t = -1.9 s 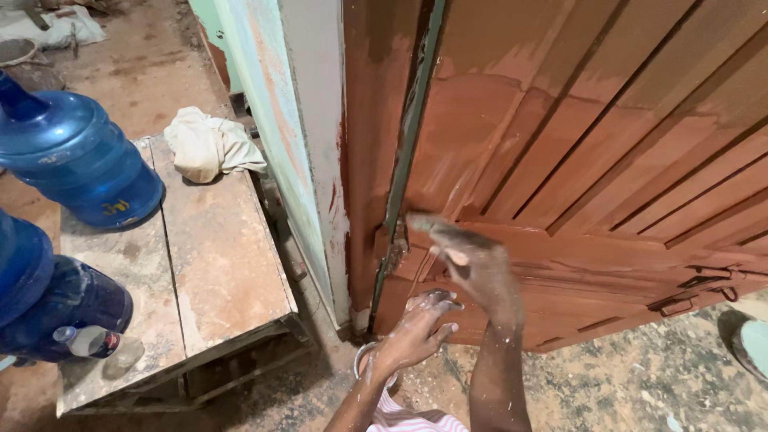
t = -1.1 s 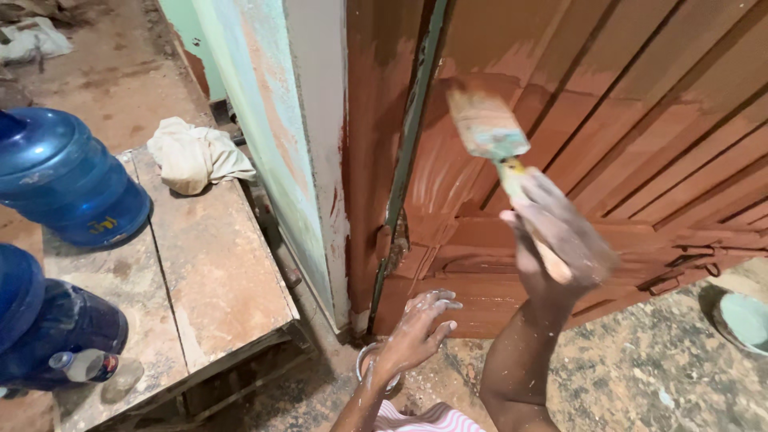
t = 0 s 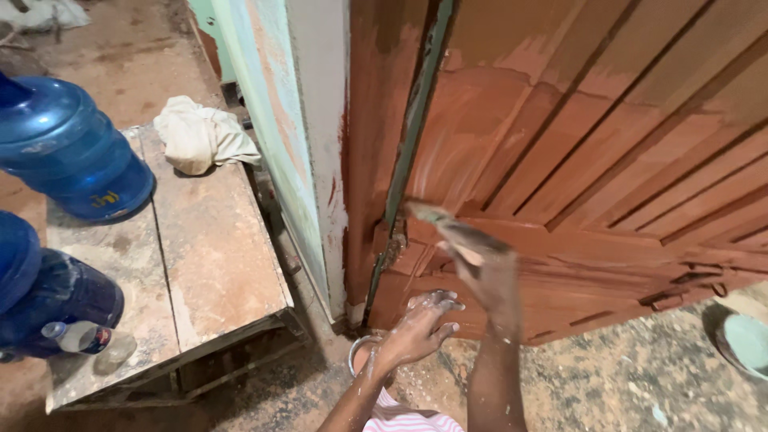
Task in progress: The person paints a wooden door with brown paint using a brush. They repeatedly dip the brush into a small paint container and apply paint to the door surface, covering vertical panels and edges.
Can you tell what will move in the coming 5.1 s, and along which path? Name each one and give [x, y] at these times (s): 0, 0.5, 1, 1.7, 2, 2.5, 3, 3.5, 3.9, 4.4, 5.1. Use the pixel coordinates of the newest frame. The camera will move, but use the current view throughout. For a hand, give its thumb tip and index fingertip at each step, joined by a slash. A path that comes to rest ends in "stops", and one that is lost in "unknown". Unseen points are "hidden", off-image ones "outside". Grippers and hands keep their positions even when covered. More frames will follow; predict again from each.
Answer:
paintbrush with pale handle: [443, 227] [435, 244] [504, 215] [481, 238] [500, 206] [430, 273] [477, 249] [422, 275] [416, 276] [418, 269] [412, 258]
left hand: [456, 329]/[458, 307] [449, 324]/[451, 301] [457, 327]/[458, 306] [464, 327]/[464, 305] [465, 332]/[466, 308] [455, 345]/[455, 326] [451, 344]/[453, 328] [436, 360]/[438, 344] [433, 333]/[433, 315] [422, 347]/[423, 326] [419, 349]/[421, 331]
right hand: [451, 251]/[448, 234] [444, 263]/[433, 245] [519, 251]/[517, 240] [485, 259]/[487, 246] [506, 241]/[509, 226] [434, 290]/[433, 274] [475, 278]/[476, 269] [422, 290]/[426, 281] [421, 288]/[425, 276] [417, 282]/[423, 271] [410, 279]/[413, 270]

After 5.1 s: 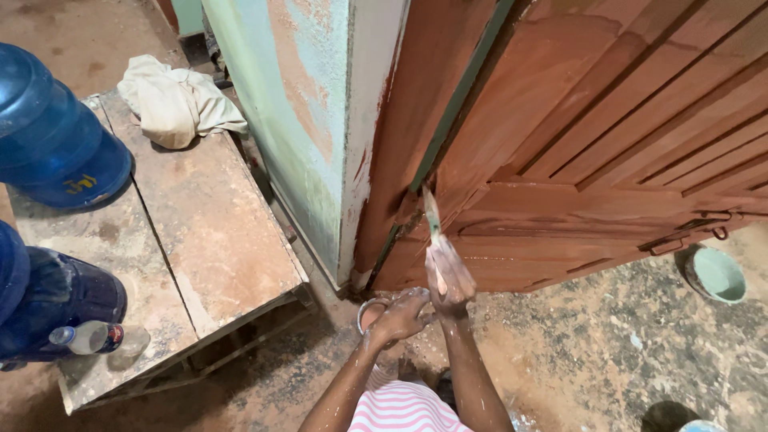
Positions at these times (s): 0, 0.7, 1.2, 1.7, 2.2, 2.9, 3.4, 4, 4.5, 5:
paintbrush with pale handle: [434, 233] [489, 234] [506, 225] [490, 232] [465, 246] [466, 257] [523, 265] [521, 265] [461, 254] [443, 263]
left hand: [434, 316]/[434, 299] [445, 328]/[444, 306] [467, 316]/[463, 297] [476, 295]/[476, 269] [467, 294]/[467, 276] [464, 293]/[463, 273] [456, 288]/[462, 270] [456, 291]/[458, 274] [445, 292]/[446, 279] [443, 293]/[445, 278]
right hand: [433, 255]/[437, 246] [468, 264]/[472, 259] [511, 250]/[516, 245] [508, 255]/[515, 249] [485, 266]/[488, 261] [489, 276]/[491, 270] [524, 281]/[526, 278] [518, 274]/[519, 272] [480, 268]/[481, 260] [472, 272]/[473, 261]

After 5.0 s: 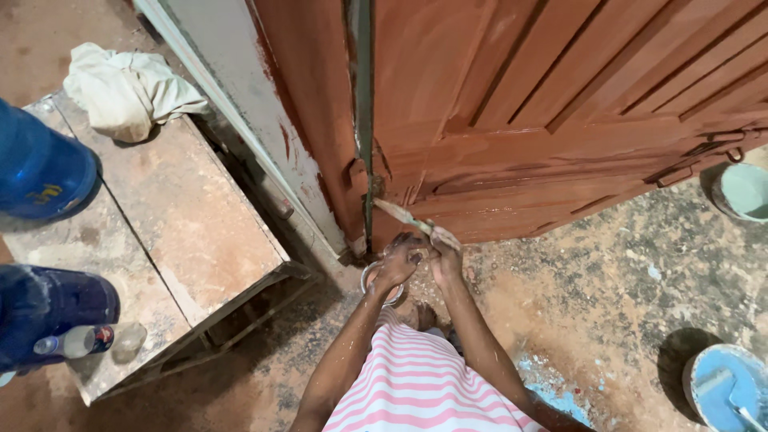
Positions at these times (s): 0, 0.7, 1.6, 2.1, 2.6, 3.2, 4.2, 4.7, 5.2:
paintbrush with pale handle: [418, 224] [432, 217] [426, 239] [459, 237] [449, 234] [443, 232] [466, 222] [484, 223] [413, 226]
left hand: [425, 253]/[427, 237] [421, 254]/[421, 233] [413, 268]/[414, 247] [400, 269]/[407, 252] [413, 273]/[412, 253] [421, 269]/[422, 248] [429, 247]/[428, 224] [427, 248]/[426, 227] [424, 271]/[423, 252]
right hand: [448, 229]/[449, 217] [453, 222]/[451, 212] [437, 228]/[435, 219] [459, 234]/[462, 223] [451, 233]/[452, 220] [448, 230]/[453, 218] [471, 220]/[478, 221] [490, 231]/[495, 226] [432, 221]/[428, 219]

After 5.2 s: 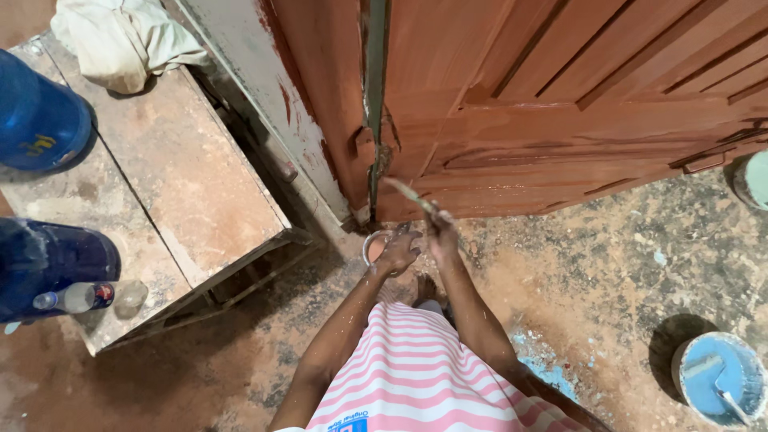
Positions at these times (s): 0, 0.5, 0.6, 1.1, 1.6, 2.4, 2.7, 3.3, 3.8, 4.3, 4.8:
paintbrush with pale handle: [420, 202] [417, 216] [421, 212] [424, 222] [449, 217] [451, 183] [459, 196] [459, 190] [490, 203] [548, 196] [531, 188]
left hand: [428, 248]/[428, 228] [416, 247]/[413, 235] [415, 252]/[412, 242] [421, 251]/[418, 238] [420, 244]/[418, 228] [449, 222]/[447, 203] [444, 217]/[444, 197] [457, 218]/[463, 202] [468, 218]/[469, 205] [475, 216]/[474, 199] [474, 215]/[476, 202]
right hand: [440, 197]/[436, 195] [437, 215]/[438, 204] [440, 211]/[438, 199] [439, 212]/[435, 198] [455, 209]/[456, 198] [461, 202]/[462, 190] [460, 206]/[459, 196] [494, 204]/[498, 196] [508, 219]/[507, 212] [531, 215]/[536, 209] [524, 206]/[529, 199]

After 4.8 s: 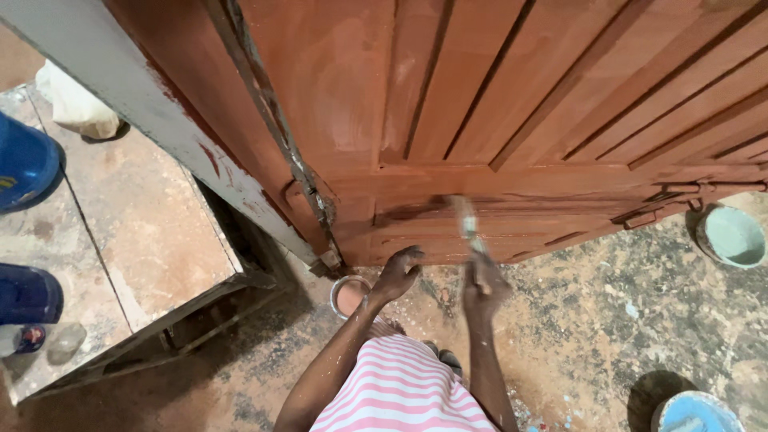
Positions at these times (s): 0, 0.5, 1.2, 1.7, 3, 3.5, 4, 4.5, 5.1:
paintbrush with pale handle: [472, 240] [408, 249] [416, 242] [472, 240] [421, 221] [419, 234] [478, 172] [400, 237] [431, 159]
left hand: [422, 265]/[425, 252] [425, 274]/[429, 257] [405, 266]/[410, 245] [400, 267]/[405, 251] [409, 272]/[416, 255] [402, 261]/[408, 242] [413, 268]/[419, 250] [408, 270]/[414, 255] [407, 279]/[425, 257]
right hand: [466, 257]/[470, 251] [414, 273]/[413, 262] [417, 270]/[420, 263] [452, 263]/[456, 256] [418, 253]/[420, 245] [423, 261]/[416, 253] [465, 231]/[455, 225] [406, 274]/[391, 254] [424, 226]/[422, 205]

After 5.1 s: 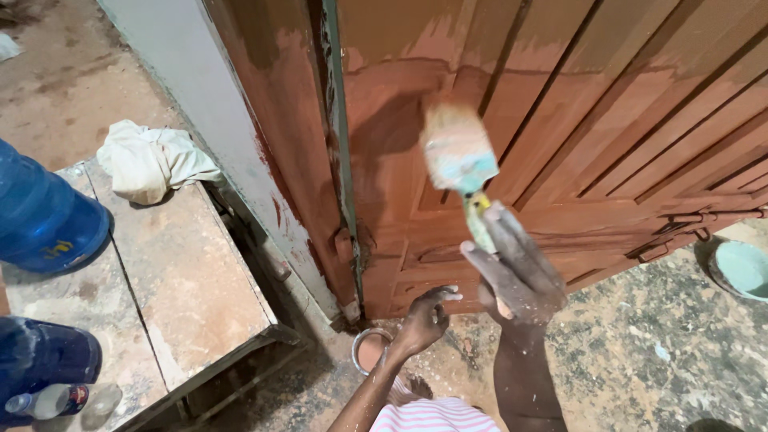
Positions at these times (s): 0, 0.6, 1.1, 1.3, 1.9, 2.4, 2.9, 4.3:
paintbrush with pale handle: [474, 200] [442, 271] [557, 266] [485, 271] [570, 268] [498, 261] [521, 264] [617, 206]
left hand: [443, 320]/[459, 297] [451, 324]/[459, 306] [448, 302]/[451, 283] [451, 302]/[456, 281] [464, 299]/[469, 287] [480, 297]/[484, 287] [484, 311]/[486, 298] [543, 314]/[550, 294]
right hand: [472, 259]/[469, 240] [449, 300]/[448, 288] [539, 294]/[542, 294] [481, 297]/[483, 288] [554, 290]/[561, 287] [502, 288]/[504, 282] [522, 294]/[535, 285] [611, 243]/[606, 244]

